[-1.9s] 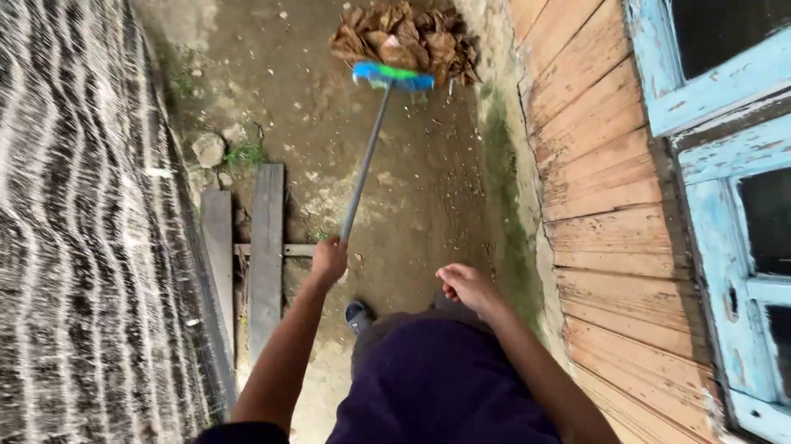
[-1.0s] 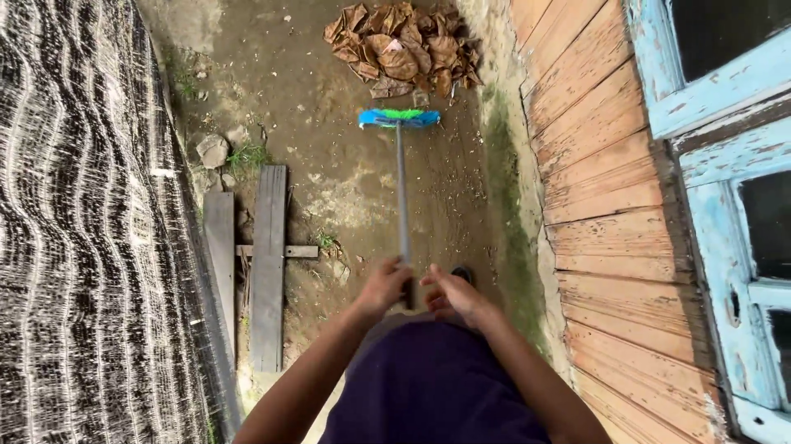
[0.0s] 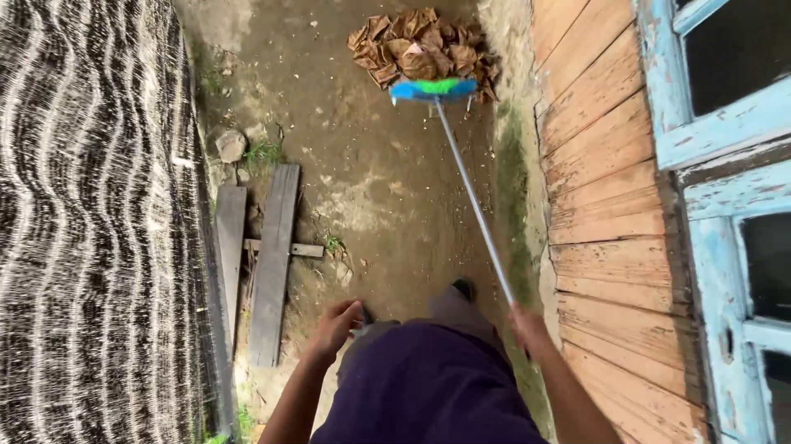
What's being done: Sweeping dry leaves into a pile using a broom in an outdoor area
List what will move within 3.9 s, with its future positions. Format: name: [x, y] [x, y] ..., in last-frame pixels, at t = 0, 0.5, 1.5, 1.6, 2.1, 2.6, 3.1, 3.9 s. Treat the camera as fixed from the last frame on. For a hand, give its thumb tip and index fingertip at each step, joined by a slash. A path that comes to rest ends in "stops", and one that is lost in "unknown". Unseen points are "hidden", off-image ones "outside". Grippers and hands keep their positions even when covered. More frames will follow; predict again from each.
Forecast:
broom with blue-green head and grey handle: [473, 200] [490, 158] [367, 174] [367, 176] [371, 165] [334, 44] [425, 26] [411, 77]
pile of dry brown leaves: [423, 49] [435, 38] [374, 53] [415, 46] [415, 46] [415, 46] [421, 32] [400, 34]
left hand: [356, 304]/[361, 308] [372, 303]/[378, 305] [281, 313]/[290, 316] [270, 316]/[280, 319] [265, 272]/[274, 277] [268, 219]/[277, 222] [292, 173]/[299, 182] [255, 182]/[266, 187]
right hand: [510, 298]/[509, 322] [518, 238]/[519, 265] [389, 234]/[394, 245] [391, 241]/[393, 252] [426, 240]/[428, 263] [390, 91]/[402, 112] [486, 84]/[504, 113] [426, 186]/[425, 194]

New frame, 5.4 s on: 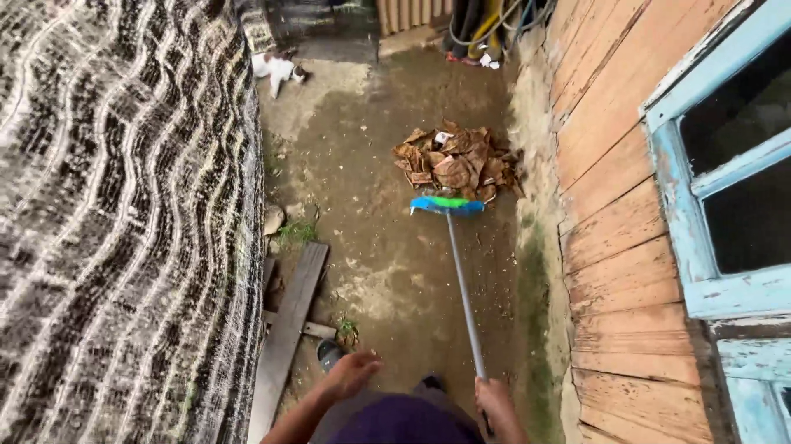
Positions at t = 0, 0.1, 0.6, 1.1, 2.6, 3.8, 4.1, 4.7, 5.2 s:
broom with blue-green head and grey handle: [462, 284] [466, 272] [445, 265] [435, 266] [383, 237] [348, 165] [362, 77] outside [371, 32]
pile of dry brown leaves: [457, 160] [455, 157] [437, 157] [417, 158] [362, 148] [452, 146] stops
left hand: [378, 364]/[379, 365] [372, 365]/[375, 367] [355, 340]/[356, 340] [324, 331]/[329, 331] [297, 342]/[304, 341] [287, 237]/[290, 245] [284, 182]/[283, 192] [297, 114]/[300, 124] [295, 48]/[296, 63]
right hand: [478, 375]/[474, 391] [481, 358]/[477, 371] [448, 335]/[446, 342] [440, 330]/[437, 337] [394, 302]/[391, 310] [361, 160]/[362, 166] [379, 61]/[382, 65] outside [381, 55]/[380, 61]

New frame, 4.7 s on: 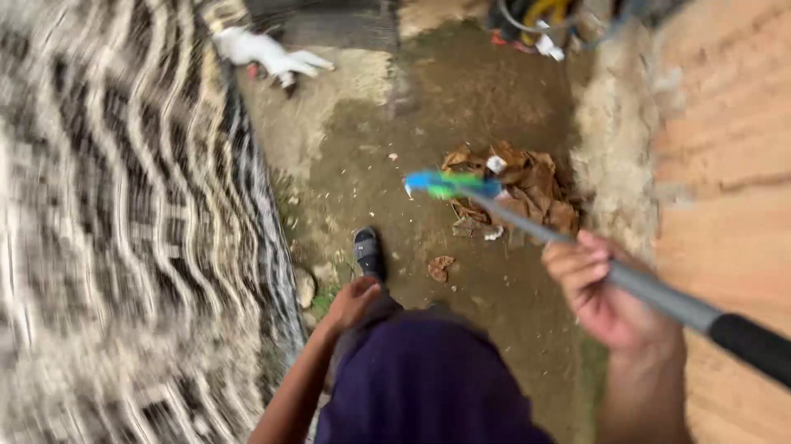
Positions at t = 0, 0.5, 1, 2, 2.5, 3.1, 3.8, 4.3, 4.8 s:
broom with blue-green head and grey handle: [544, 233] [471, 147] [514, 186] [540, 219] [511, 178] [410, 53] [504, 82] [542, 33] [577, 52]
pile of dry brown leaves: [514, 187] [514, 187] [514, 187] [514, 187] [514, 187] [514, 187] [653, 92] [685, 98] [670, 115]
left hand: [378, 286]/[376, 284] [360, 183]/[355, 187] [413, 129]/[404, 136] [551, 37]/[545, 44] [591, 14]/[582, 23] outside/[577, 0] outside outside/[618, 1] outside
right hand: [584, 232]/[564, 236] [503, 213]/[497, 215] [555, 284]/[559, 301] [526, 280]/[492, 313] [434, 146]/[389, 149] outside outside outside outside

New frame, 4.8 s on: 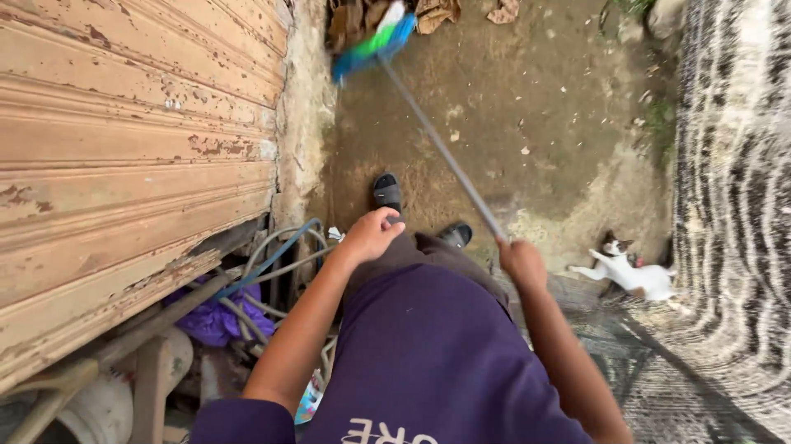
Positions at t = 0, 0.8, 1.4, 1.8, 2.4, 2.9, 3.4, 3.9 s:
broom with blue-green head and grey handle: [440, 143] [485, 205] [440, 100] [445, 49] [407, 47] [504, 134] [516, 50] outside
pile of dry brown leaves: [383, 17] outside outside outside outside outside outside outside
left hand: [401, 224]/[396, 215] [426, 212]/[420, 203] [356, 207]/[352, 199] [349, 194]/[347, 189] [341, 184]/[340, 180] [362, 171]/[361, 167] [388, 122]/[381, 121] [433, 77]/[422, 78]
right hand: [497, 241]/[509, 259] [522, 318]/[524, 327] [472, 201]/[470, 220] [472, 169]/[468, 189] [445, 173]/[443, 193] [536, 269]/[532, 299] [535, 174]/[531, 209] [553, 112]/[544, 145]

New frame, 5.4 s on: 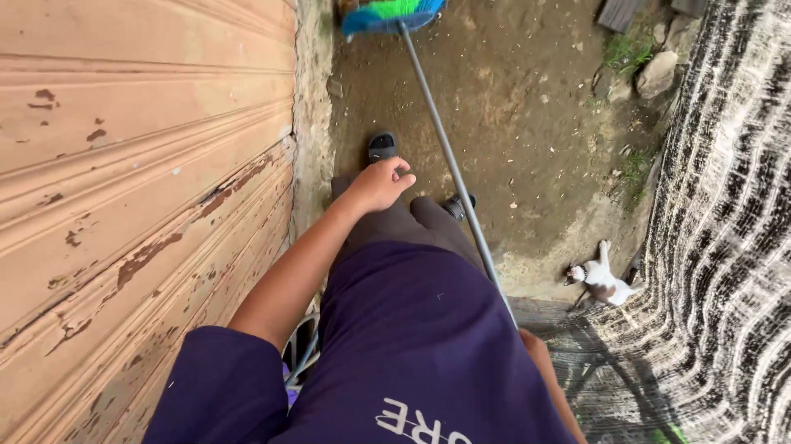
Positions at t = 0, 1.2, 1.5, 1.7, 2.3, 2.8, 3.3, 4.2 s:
broom with blue-green head and grey handle: [452, 163] [530, 174] [531, 107] [534, 45] [523, 149] [506, 194] [491, 59] [514, 174]
left hand: [412, 177]/[406, 171] [449, 195]/[442, 185] [424, 213]/[414, 199] [407, 216]/[398, 202] [447, 214]/[437, 199] [443, 215]/[434, 204] [391, 203]/[385, 193] [507, 221]/[501, 208]
right hand: [510, 318]/[511, 334] [546, 297]/[547, 320] [530, 220]/[520, 243] [526, 184]/[516, 204] [555, 276]/[552, 295] [530, 298]/[528, 315] [491, 171]/[488, 187] [530, 241]/[526, 256]

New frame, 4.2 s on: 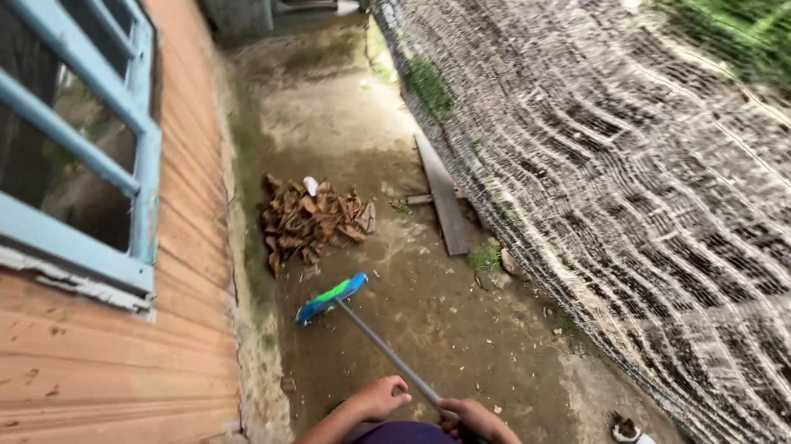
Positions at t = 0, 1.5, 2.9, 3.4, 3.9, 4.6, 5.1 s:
broom with blue-green head and grey handle: [388, 353] [471, 361] [308, 312] [321, 262] [384, 274] [426, 290] [391, 237]
pile of dry brown leaves: [311, 222] [311, 222] [342, 217] hidden hidden [344, 207] [325, 201]
left hand: [410, 394]/[406, 389] [457, 387]/[456, 402] [321, 399]/[326, 411] [339, 304]/[349, 313] [430, 327]/[430, 340] [421, 341]/[421, 349] [362, 324]/[369, 327]
right hand: [438, 401]/[444, 418] outside [458, 360]/[461, 366] [437, 322]/[441, 327] [457, 342]/[451, 353] [503, 348]/[517, 369] [473, 291]/[484, 306]

